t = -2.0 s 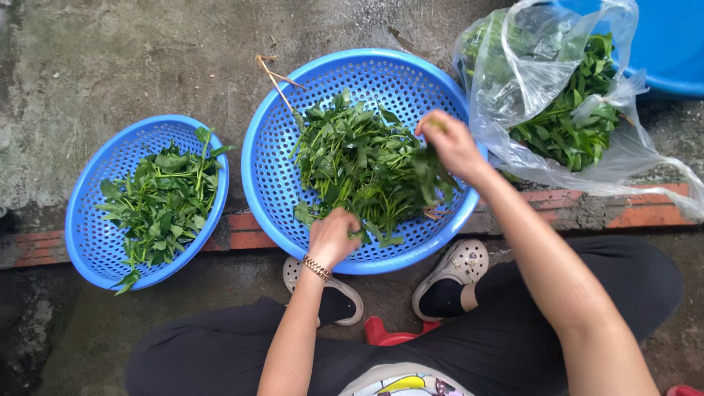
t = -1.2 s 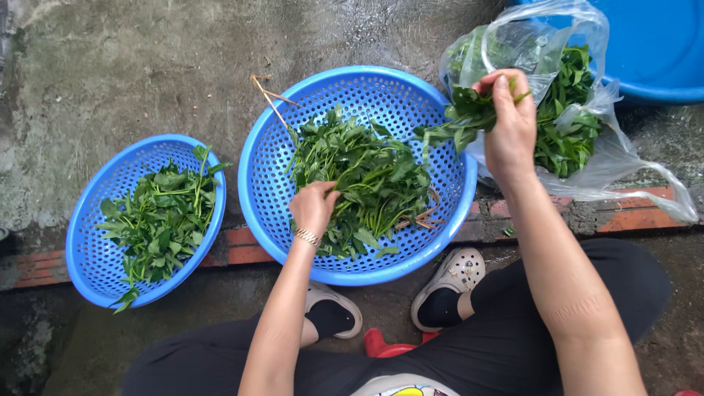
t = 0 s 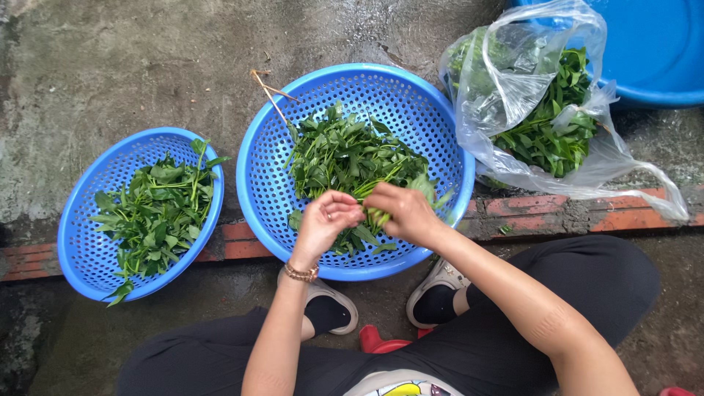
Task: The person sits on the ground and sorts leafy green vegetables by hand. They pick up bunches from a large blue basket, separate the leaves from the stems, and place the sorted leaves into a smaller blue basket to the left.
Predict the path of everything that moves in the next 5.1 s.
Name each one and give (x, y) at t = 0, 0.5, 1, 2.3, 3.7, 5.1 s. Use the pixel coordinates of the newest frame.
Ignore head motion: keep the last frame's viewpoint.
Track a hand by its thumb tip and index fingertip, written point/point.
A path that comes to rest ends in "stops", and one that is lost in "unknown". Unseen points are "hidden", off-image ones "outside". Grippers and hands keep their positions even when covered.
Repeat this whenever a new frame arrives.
bunch of leafy green stems: (405, 205) (431, 186) (420, 206) (446, 189) (390, 216) (541, 176)
left hand: (356, 211)/(355, 202) (333, 245)/(336, 234) (345, 214)/(343, 208) (335, 207)/(335, 202) (325, 248)/(322, 246) (413, 161)/(407, 148)
right hand: (373, 212)/(367, 205) (422, 156)/(415, 157) (388, 191)/(389, 188) (424, 157)/(421, 160) (368, 186)/(361, 191) (584, 119)/(568, 130)

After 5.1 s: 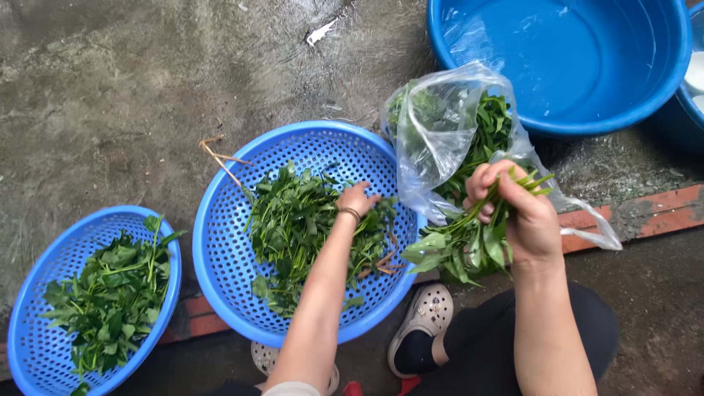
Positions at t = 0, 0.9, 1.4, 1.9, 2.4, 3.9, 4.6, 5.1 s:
bunch of leafy green stems: (475, 231) (372, 259) (379, 262) (412, 229) (420, 233) (404, 246) (381, 267) (379, 273)
left hand: (376, 198)/(368, 186) (362, 260)/(359, 249) (321, 270)/(321, 258) (306, 294)/(306, 285) (369, 274)/(362, 270) (309, 274)/(307, 267) (304, 281)/(301, 277) (293, 301)/(285, 284)
right hand: (505, 175)/(492, 186) (353, 247)/(344, 234) (335, 272)/(331, 262) (362, 256)/(362, 242) (398, 198)/(392, 204) (384, 205)/(376, 208) (330, 261)/(326, 249) (324, 272)/(330, 260)

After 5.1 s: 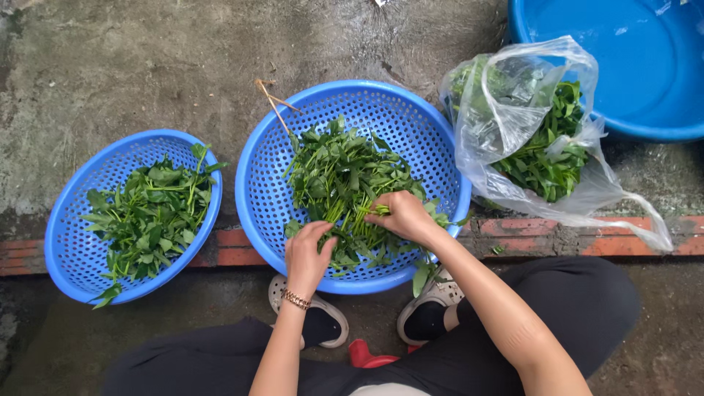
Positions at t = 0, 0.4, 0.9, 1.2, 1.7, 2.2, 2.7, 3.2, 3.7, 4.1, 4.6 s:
bunch of leafy green stems: (419, 229) (422, 207) (455, 199) (436, 215) (431, 223) (416, 225) (450, 215) (443, 215) (412, 227) (432, 207) (439, 207)
left hand: (333, 241)/(328, 224) (365, 201)/(365, 196) (362, 227)/(364, 223) (350, 228)/(349, 221) (346, 222)/(349, 213) (353, 221)/(357, 216) (349, 236)/(341, 241) (358, 220)/(356, 219) (363, 212)/(362, 210) (352, 241)/(348, 233) (346, 210)/(351, 211)
right hand: (366, 219)/(373, 210) (375, 210)/(369, 193) (403, 200)/(403, 193) (403, 182)/(410, 179) (389, 200)/(386, 192) (371, 228)/(364, 215) (401, 202)/(398, 192) (396, 197)/(397, 188) (373, 214)/(366, 208) (422, 165)/(414, 162) (430, 167)/(421, 168)

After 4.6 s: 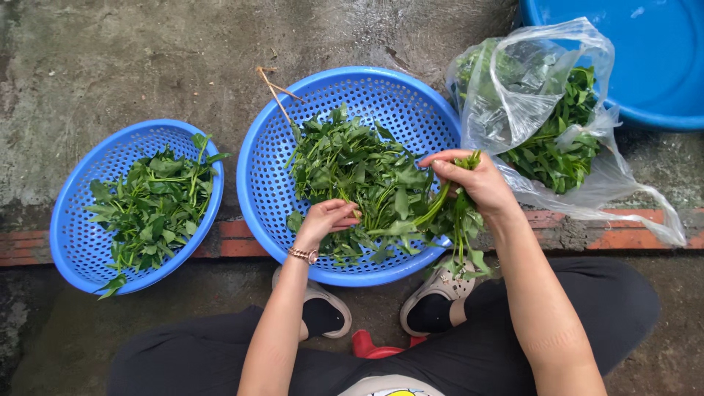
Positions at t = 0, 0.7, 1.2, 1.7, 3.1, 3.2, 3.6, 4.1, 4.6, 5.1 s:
bunch of leafy green stems: (443, 207) (379, 205) (313, 236) (107, 181) hidden hidden hidden hidden hidden hidden
large pile of leafy greens: (350, 169) (350, 169) (350, 169) (350, 169) (348, 167) (344, 160) (329, 148) stops
left hand: (348, 207)/(353, 208) (313, 221)/(311, 215) (295, 222)/(294, 220) (347, 232)/(332, 207) (379, 222)/(354, 184) (361, 207)/(349, 173) (313, 192)/(310, 176) (340, 205)/(340, 202) (352, 225)/(358, 216) (358, 232)/(357, 229)
right hand: (434, 166)/(425, 166) (352, 228)/(322, 208) (297, 200)/(296, 195) (81, 232)/(21, 218) (403, 222)/(404, 217) (402, 221)/(404, 217) (394, 222)/(394, 217) (386, 214)/(383, 206) (381, 222)/(379, 217) (366, 235)/(362, 226)

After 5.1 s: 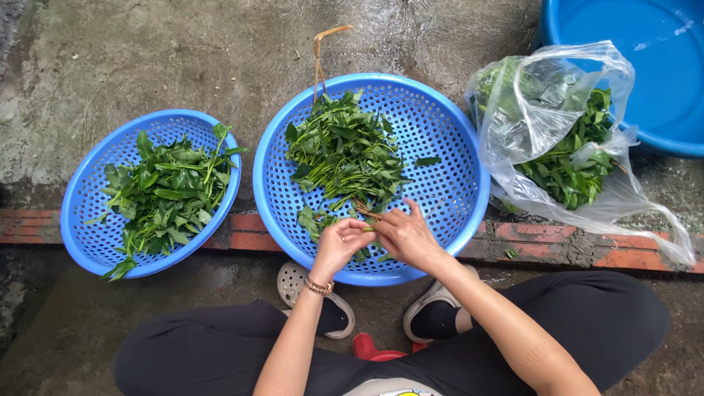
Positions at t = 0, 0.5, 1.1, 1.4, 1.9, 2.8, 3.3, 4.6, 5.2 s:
small bunch of leafy green sprigs: (376, 229) (415, 206) (386, 227) (374, 248) (417, 213) (390, 241) (401, 243) (384, 216) (396, 228)
left hand: (369, 233)/(368, 229) (341, 221)/(340, 218) (360, 233)/(358, 232) (363, 242)/(364, 242) (345, 212)/(336, 207) (367, 239)/(365, 237) (352, 235)/(348, 235) (320, 200)/(321, 195) (368, 210)/(371, 201)
right hand: (378, 235)/(374, 227) (415, 190)/(407, 188) (377, 230)/(366, 216) (374, 245)/(371, 241) (404, 203)/(397, 205) (374, 243)/(376, 238) (391, 245)/(390, 242) (361, 212)/(360, 211) (375, 221)/(380, 224)

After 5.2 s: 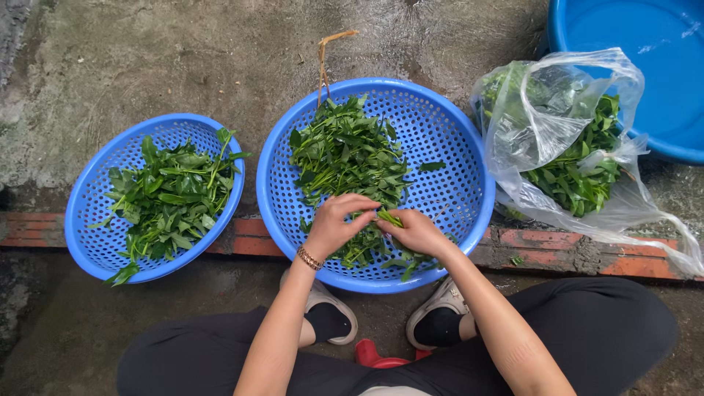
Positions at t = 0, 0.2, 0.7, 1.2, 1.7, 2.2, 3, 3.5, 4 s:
small bunch of leafy green sprigs: (400, 233) (403, 234) (414, 246) (414, 252) (411, 255) (421, 239) (396, 215) (416, 227) (418, 234)
left hand: (372, 215)/(375, 206) (375, 222)/(374, 218) (371, 224)/(373, 205) (356, 211)/(351, 211) (373, 236)/(372, 221) (327, 217)/(323, 215) (344, 223)/(340, 221) (344, 223)/(347, 218) (369, 255)/(368, 251)
right hand: (379, 225)/(384, 229) (381, 227)/(392, 227) (392, 212)/(382, 230) (389, 210)/(371, 237) (377, 239)/(376, 249) (399, 215)/(400, 231) (377, 216)/(368, 205) (394, 232)/(381, 216) (399, 206)/(393, 210)

